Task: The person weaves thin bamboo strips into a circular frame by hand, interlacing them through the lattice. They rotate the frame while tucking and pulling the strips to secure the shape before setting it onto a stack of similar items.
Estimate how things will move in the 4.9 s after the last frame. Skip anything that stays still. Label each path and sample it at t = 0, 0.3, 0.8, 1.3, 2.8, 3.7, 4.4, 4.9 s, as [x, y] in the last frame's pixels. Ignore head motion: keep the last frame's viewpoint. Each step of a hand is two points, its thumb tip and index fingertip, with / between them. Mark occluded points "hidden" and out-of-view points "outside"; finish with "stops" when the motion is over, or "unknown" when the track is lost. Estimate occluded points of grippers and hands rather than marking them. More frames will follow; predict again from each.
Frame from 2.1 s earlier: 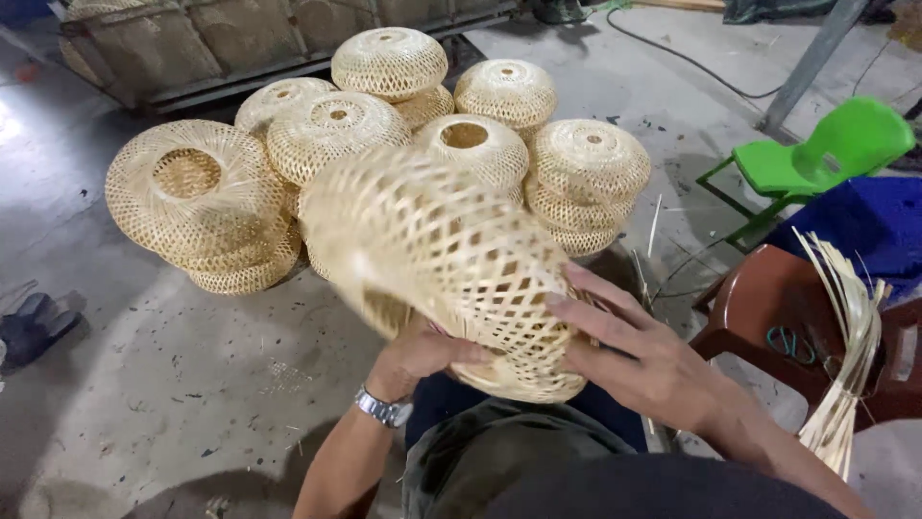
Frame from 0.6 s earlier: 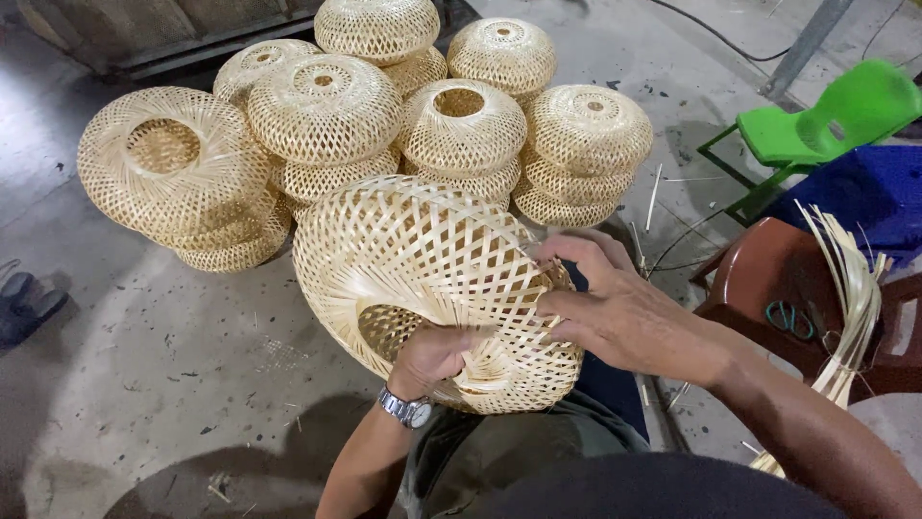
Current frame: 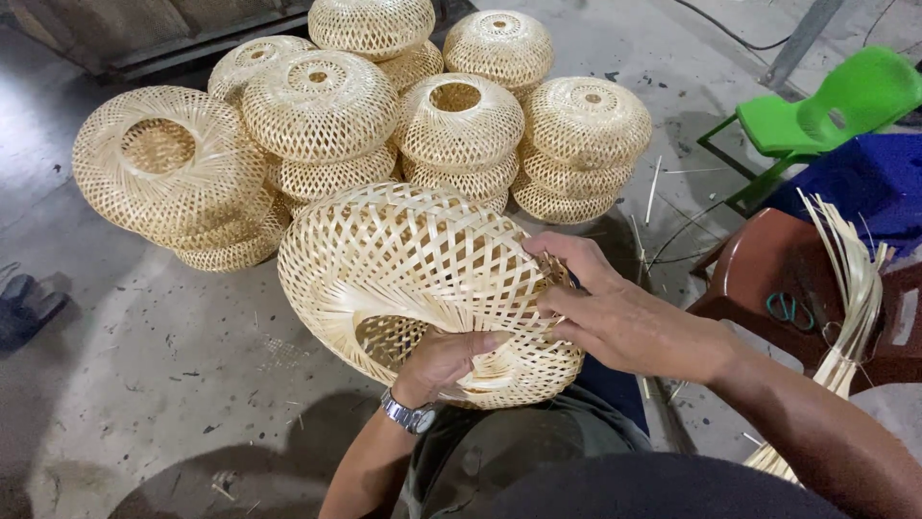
round woven bamboo lampshade frame: [429, 294] [431, 292] [427, 293] [435, 284] [454, 281] [487, 284] [492, 305] [493, 303]
left hand: [495, 337]/[505, 290] [498, 334]/[499, 291] [511, 332]/[449, 280] [513, 327]/[443, 261] [517, 321]/[463, 245] [489, 314]/[475, 230] [483, 342]/[482, 283] [483, 328]/[475, 283]
right hand: [554, 346]/[545, 319] [549, 335]/[548, 309] [546, 326]/[542, 305] [545, 324]/[538, 303] [548, 322]/[538, 305] [563, 341]/[552, 258] [521, 343]/[522, 250] [495, 344]/[506, 251]

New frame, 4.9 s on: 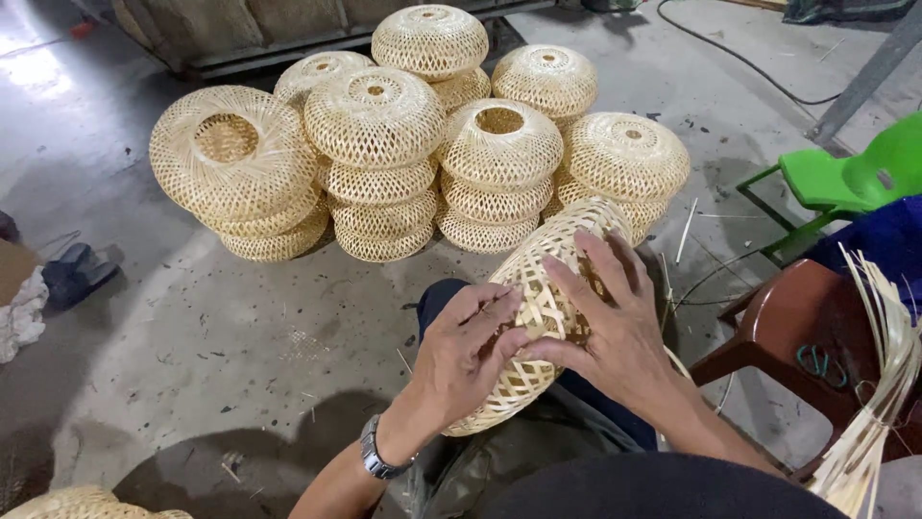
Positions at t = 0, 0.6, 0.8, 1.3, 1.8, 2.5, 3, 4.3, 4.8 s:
round woven bamboo lampshade frame: [533, 314] [520, 303] [522, 302] [501, 292] [500, 291] [500, 291] [500, 293] [499, 295] [494, 313]
left hand: [522, 337]/[519, 293] [465, 275]/[474, 250] [504, 296]/[471, 264] [462, 252]/[446, 236] [460, 248]/[434, 248] [457, 248]/[435, 260] [452, 247]/[431, 262] [451, 253]/[442, 279] [457, 268]/[470, 275]
right hand: [530, 355]/[550, 266] [550, 342]/[582, 308] [558, 338]/[586, 312] [539, 300]/[534, 308] [530, 299]/[534, 315] [531, 299]/[534, 315] [528, 299]/[531, 315] [530, 306]/[531, 320] [578, 328]/[570, 325]

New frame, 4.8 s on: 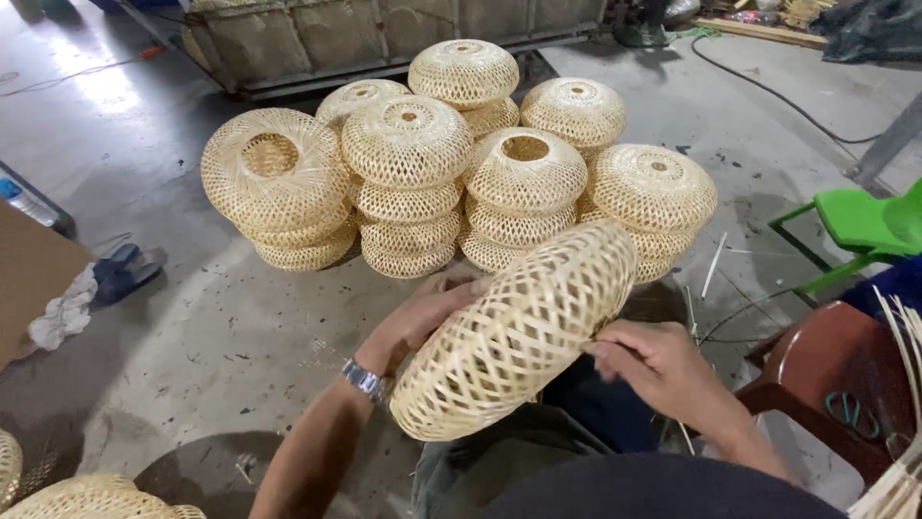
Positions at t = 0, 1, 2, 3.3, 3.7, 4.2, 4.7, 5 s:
round woven bamboo lampshade frame: [516, 329] [491, 241] [483, 321] [473, 321] stops
left hand: [483, 283]/[494, 291] [548, 315]/[493, 295] [523, 366]/[533, 324] [514, 363]/[530, 350] [524, 366]/[529, 324] [521, 370]/[528, 334] [523, 372]/[526, 324] [518, 368]/[522, 328]
right hand: [599, 350]/[591, 346] [617, 354]/[610, 335] [579, 380]/[619, 286] [598, 370]/[609, 301] [586, 365]/[585, 322] [563, 378]/[568, 352] [563, 380]/[568, 355] [559, 375]/[559, 351]

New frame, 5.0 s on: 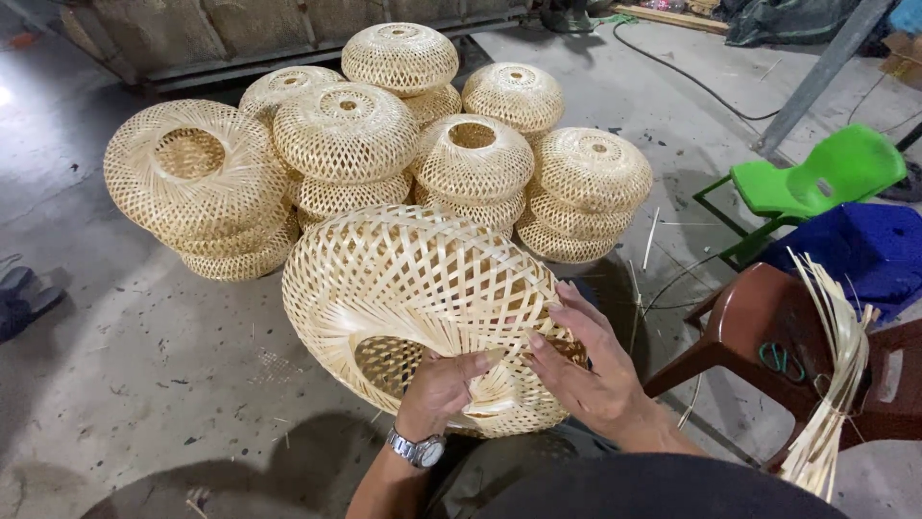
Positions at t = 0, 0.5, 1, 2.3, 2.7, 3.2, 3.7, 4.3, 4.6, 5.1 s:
left hand: [487, 358]/[487, 316] [482, 355]/[480, 313] [475, 355]/[484, 340] [464, 350]/[473, 305] [456, 342]/[474, 321] [457, 339]/[482, 279] [454, 338]/[480, 278] [460, 329]/[492, 287] [459, 331]/[487, 291] [469, 338]/[501, 297]
right hand: [531, 360]/[529, 337] [526, 359]/[529, 335] [527, 352]/[527, 337] [502, 365]/[520, 323] [507, 359]/[524, 319] [512, 366]/[520, 316] [514, 369]/[520, 315] [527, 362]/[521, 323] [531, 341]/[531, 290] [548, 362]/[534, 303]

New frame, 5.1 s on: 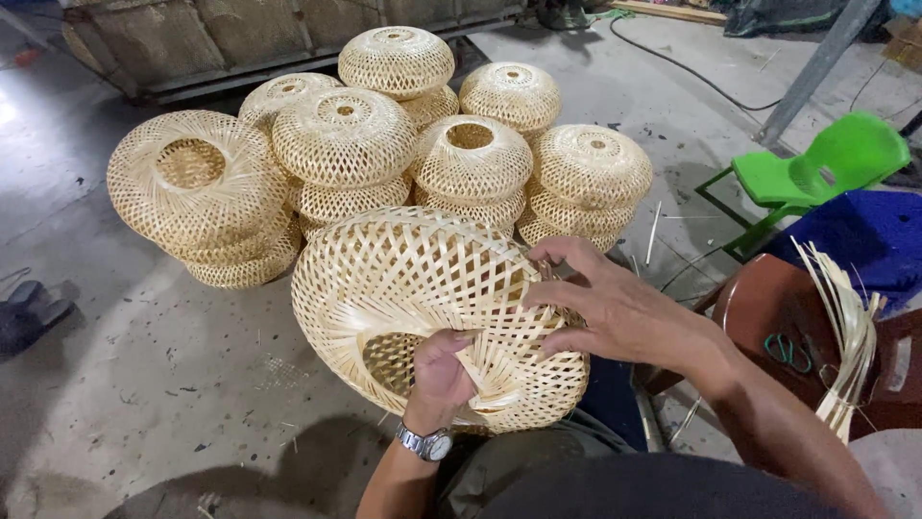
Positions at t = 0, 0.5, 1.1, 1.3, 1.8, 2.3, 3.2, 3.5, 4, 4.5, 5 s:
right hand: [544, 358]/[529, 301] [541, 358]/[526, 306] [540, 355]/[527, 304] [535, 355]/[522, 301] [526, 370]/[521, 327] [527, 376]/[522, 337] [523, 372]/[519, 330] [525, 369]/[528, 328] [532, 370]/[534, 331] [530, 365]/[538, 330] [547, 361]/[563, 311]

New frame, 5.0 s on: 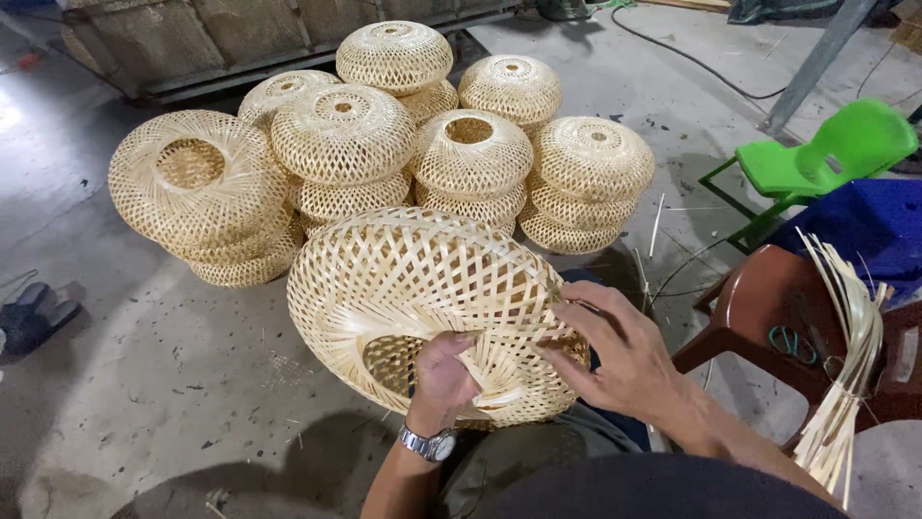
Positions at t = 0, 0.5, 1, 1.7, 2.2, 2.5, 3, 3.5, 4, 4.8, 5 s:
round woven bamboo lampshade frame: [436, 316] [436, 317] [449, 304] [441, 302] [440, 309] [437, 306] [461, 308] [455, 313] [454, 313] [454, 312] [462, 308]
left hand: [467, 338]/[500, 301] [463, 338]/[494, 289] [463, 311]/[497, 272] [459, 313]/[489, 265] [453, 305]/[484, 268] [451, 306]/[482, 270] [454, 322]/[481, 270] [430, 331]/[451, 276] [431, 340]/[455, 285] [412, 306]/[442, 257] [425, 290]/[450, 276]
right hand: [545, 360]/[560, 310] [541, 358]/[557, 307] [553, 321]/[563, 259] [541, 327]/[559, 264] [533, 319]/[549, 266] [533, 325]/[549, 269] [585, 271]/[561, 253] [520, 300]/[508, 275] [533, 309]/[506, 295] [511, 270]/[492, 246] [525, 264]/[508, 242]

